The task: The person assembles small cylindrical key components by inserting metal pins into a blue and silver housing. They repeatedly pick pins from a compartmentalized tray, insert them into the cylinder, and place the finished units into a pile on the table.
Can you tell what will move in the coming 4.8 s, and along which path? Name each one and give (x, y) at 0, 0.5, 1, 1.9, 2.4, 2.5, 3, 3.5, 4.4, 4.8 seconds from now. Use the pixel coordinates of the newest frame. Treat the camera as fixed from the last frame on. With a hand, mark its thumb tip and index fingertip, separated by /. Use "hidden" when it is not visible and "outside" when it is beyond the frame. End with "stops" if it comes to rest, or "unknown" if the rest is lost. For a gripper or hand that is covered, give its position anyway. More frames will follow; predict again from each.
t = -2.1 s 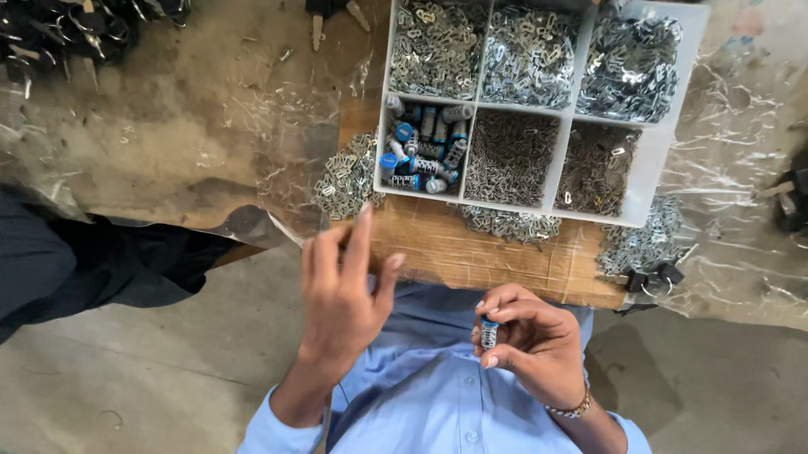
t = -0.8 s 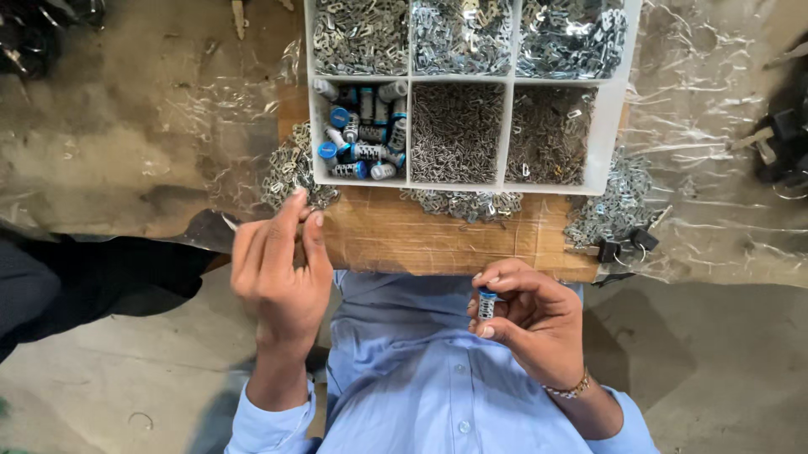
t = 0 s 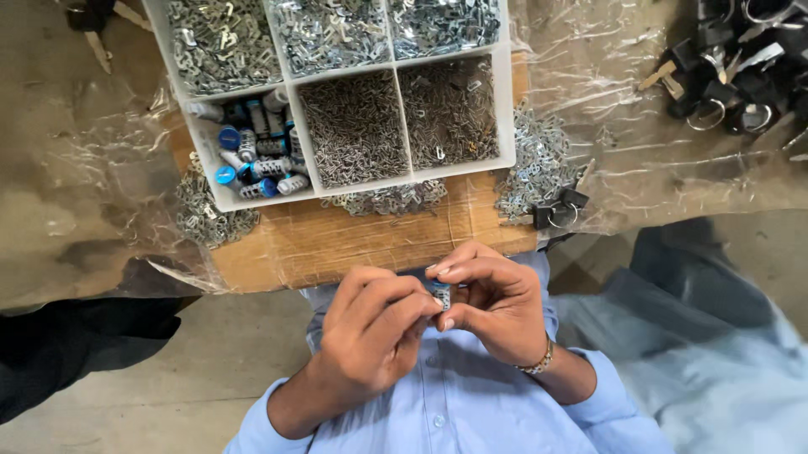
blue and silver lock cylinder: (441, 294) (514, 307) (527, 307) (470, 293) (493, 286) (485, 299) (656, 244) (427, 303) hidden hidden
black-headed keys on a ring: (558, 211) (558, 211) (558, 211) (558, 211) (558, 211) (558, 211) (566, 207) (360, 327) hidden hidden
left hand: (430, 306)/(428, 301) (462, 282)/(484, 252) (478, 262)/(473, 229) (460, 315)/(475, 300) (479, 319)/(502, 296) (459, 337)/(500, 316) (543, 229)/(540, 221) (411, 319)/(398, 301) (337, 170)/(331, 152) (356, 253)/(375, 222)
right hand: (440, 316)/(443, 277) (512, 331)/(515, 287) (524, 328)/(533, 285) (468, 319)/(474, 278) (485, 309)/(494, 271) (488, 329)/(490, 292) (659, 257)/(662, 237) (430, 309)/(420, 291) (448, 222)/(450, 199) (430, 196)/(412, 162)

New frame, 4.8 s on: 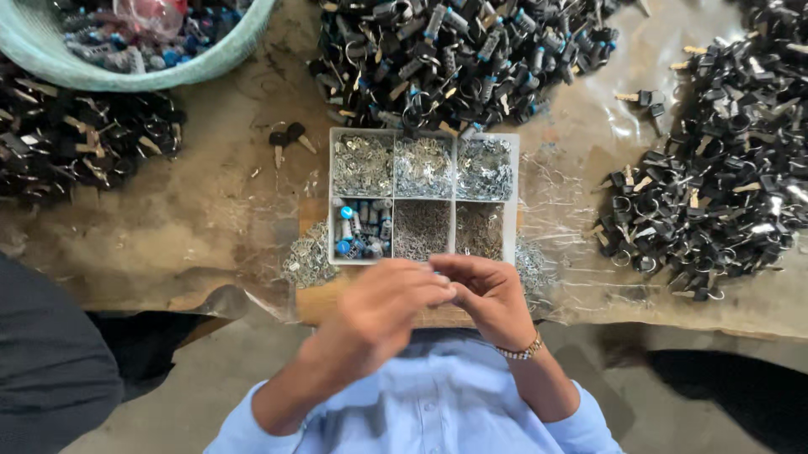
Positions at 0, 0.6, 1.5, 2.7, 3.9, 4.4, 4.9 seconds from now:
blue and silver lock cylinder: (438, 276) (462, 229) (449, 239) (441, 246) (446, 235) (445, 237) (445, 245)
left hand: (411, 310)/(437, 291) (423, 247)/(414, 244) (432, 241)/(429, 235) (441, 247)/(437, 240) (434, 243)/(432, 231) (433, 243)/(430, 234) (433, 245)/(425, 243)
right hand: (451, 283)/(441, 258) (478, 236)/(468, 214) (448, 256)/(456, 227) (441, 260)/(449, 240) (443, 249)/(450, 225) (445, 251)/(452, 225) (444, 259)/(448, 235)

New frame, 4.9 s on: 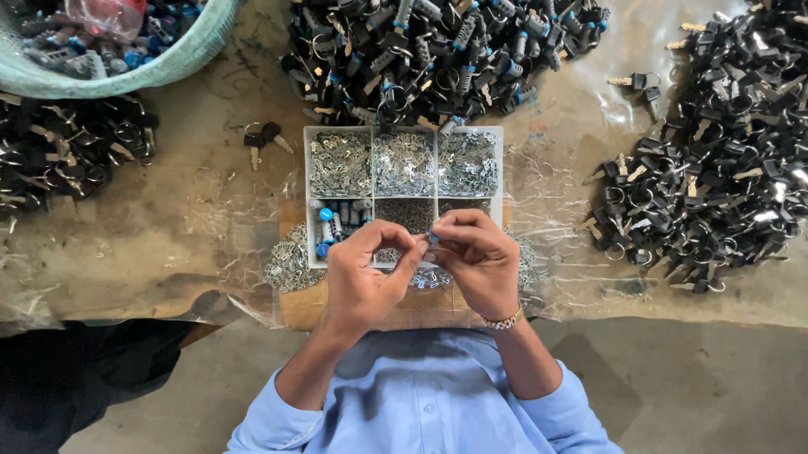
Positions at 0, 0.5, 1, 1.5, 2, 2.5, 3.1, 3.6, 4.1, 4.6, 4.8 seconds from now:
blue and silver lock cylinder: (433, 242) (429, 239) (436, 225) (437, 224) (438, 231) (435, 245) (450, 222) (583, 331) (540, 341) (501, 327) (488, 325)
black-headed keys on a ring: hidden hidden hidden hidden hidden hidden hidden hidden hidden (449, 309) (356, 358)
left hand: (419, 243)/(410, 241) (425, 251)/(414, 243) (418, 232)/(408, 232) (418, 232)/(411, 229) (415, 235)/(413, 228) (425, 258)/(418, 246) (360, 180)/(360, 169) (662, 201)/(691, 178) (696, 157)/(707, 146) (444, 318)/(461, 295) (355, 360)/(369, 334)
right hand: (433, 256)/(436, 231) (432, 258)/(433, 234) (437, 242)/(443, 212) (437, 241)/(442, 211) (436, 247)/(445, 217) (435, 251)/(439, 229) (446, 242)/(455, 210) (574, 344)/(598, 319) (531, 357)/(550, 329) (494, 348)/(509, 319) (481, 345)/(494, 316)

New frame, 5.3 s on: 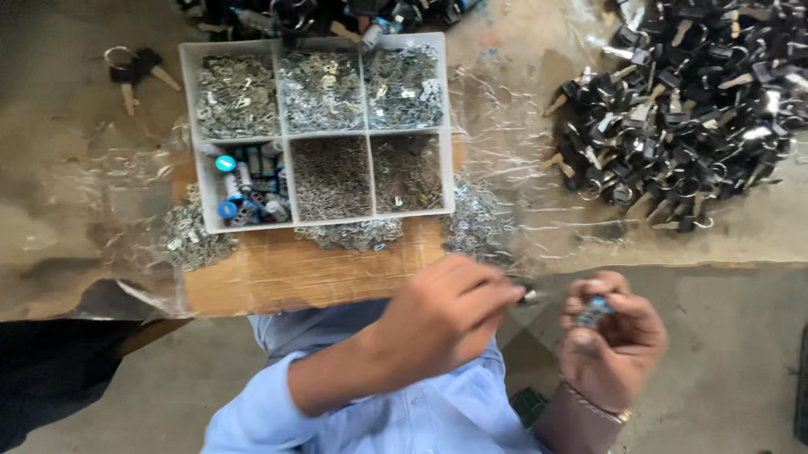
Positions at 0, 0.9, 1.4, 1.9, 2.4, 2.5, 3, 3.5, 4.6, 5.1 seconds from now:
blue and silver lock cylinder: (592, 313) (527, 252) (457, 280) (433, 295) (424, 292) (422, 290) (423, 318) (444, 346) (418, 328) (414, 328)
black-headed keys on a ring: (521, 293) (485, 261) stops
left hand: (492, 312)/(508, 292) (359, 294)/(362, 274) (241, 91)/(241, 80) (266, 79)/(258, 71) (259, 76)/(261, 57) (267, 83)/(268, 70) (348, 312)/(351, 292) (389, 322)/(405, 291) (351, 323)/(356, 305) (395, 325)/(397, 313)
right hand: (575, 335)/(610, 306) (518, 267)/(537, 237) (451, 305)/(466, 270) (428, 315)/(436, 284) (420, 312)/(425, 281) (419, 312)/(424, 281) (418, 339)/(425, 305) (435, 369)/(446, 331) (413, 349)/(421, 312) (412, 346)/(414, 310)

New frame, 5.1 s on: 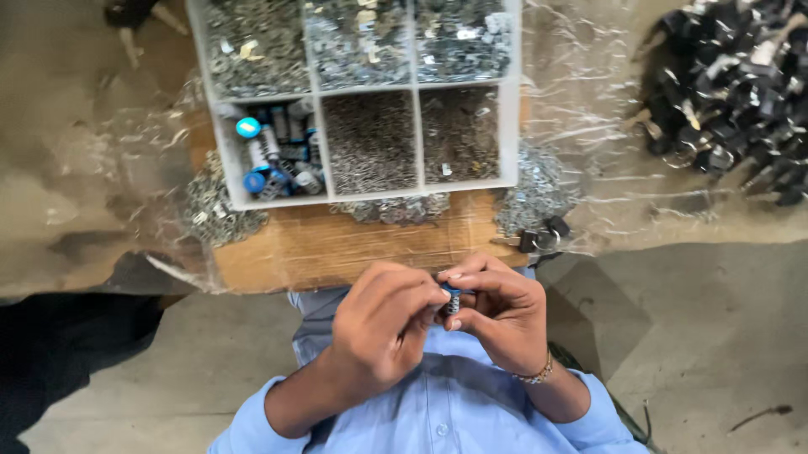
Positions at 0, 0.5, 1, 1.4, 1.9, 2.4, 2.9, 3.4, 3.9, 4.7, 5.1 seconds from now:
blue and silver lock cylinder: (452, 299) (486, 310) (495, 317) (459, 300) (452, 303) (439, 315) (450, 323) (419, 305) (386, 346) (424, 287) (418, 287)
left hand: (435, 300)/(438, 291) (466, 294)/(467, 263) (461, 272)/(457, 225) (372, 285)/(386, 269) (441, 303)/(443, 293) (408, 308)/(399, 282) (416, 277)/(405, 234) (353, 304)/(345, 302) (385, 348)/(374, 305) (324, 251)/(284, 209) (312, 261)/(286, 224)
right hand: (449, 318)/(453, 281) (483, 333)/(487, 295) (492, 341)/(500, 302) (455, 321)/(464, 285) (447, 321)/(455, 286) (437, 339)/(442, 301) (446, 341)/(451, 304) (417, 326)/(420, 286) (396, 354)/(384, 323) (425, 308)/(423, 273) (420, 308)/(418, 273)

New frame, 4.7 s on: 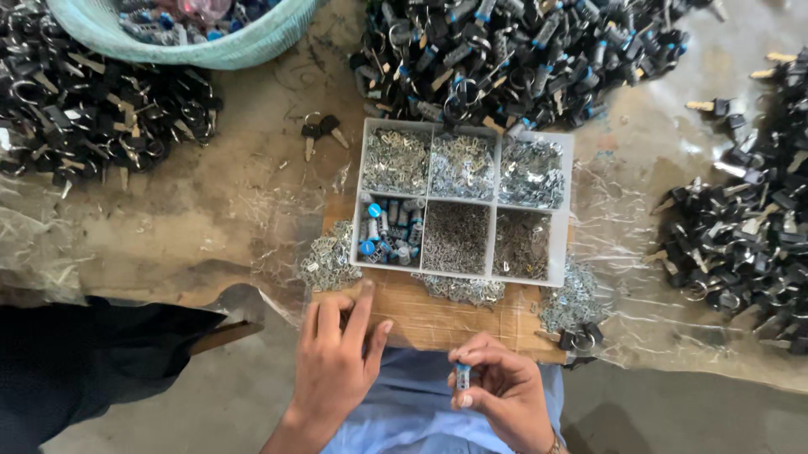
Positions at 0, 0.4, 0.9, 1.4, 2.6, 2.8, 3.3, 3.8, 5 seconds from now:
blue and silver lock cylinder: (462, 377) (457, 375) (461, 383) (464, 391) (441, 385) (458, 373) (469, 374) (463, 387) (525, 418)
left hand: (387, 323)/(365, 281) (378, 328)/(367, 293) (389, 321)/(361, 277) (388, 350)/(381, 315) (428, 378)/(432, 358) (366, 313)/(360, 291) (364, 301)/(360, 281) (373, 336)/(362, 303) (483, 366)/(494, 337)
right hand: (460, 398)/(463, 362) (456, 397)/(459, 361) (460, 406)/(463, 370) (458, 408)/(463, 374) (444, 408)/(441, 373) (456, 394)/(458, 359) (465, 395)/(472, 359) (462, 412)/(465, 376) (521, 439)/(528, 399)

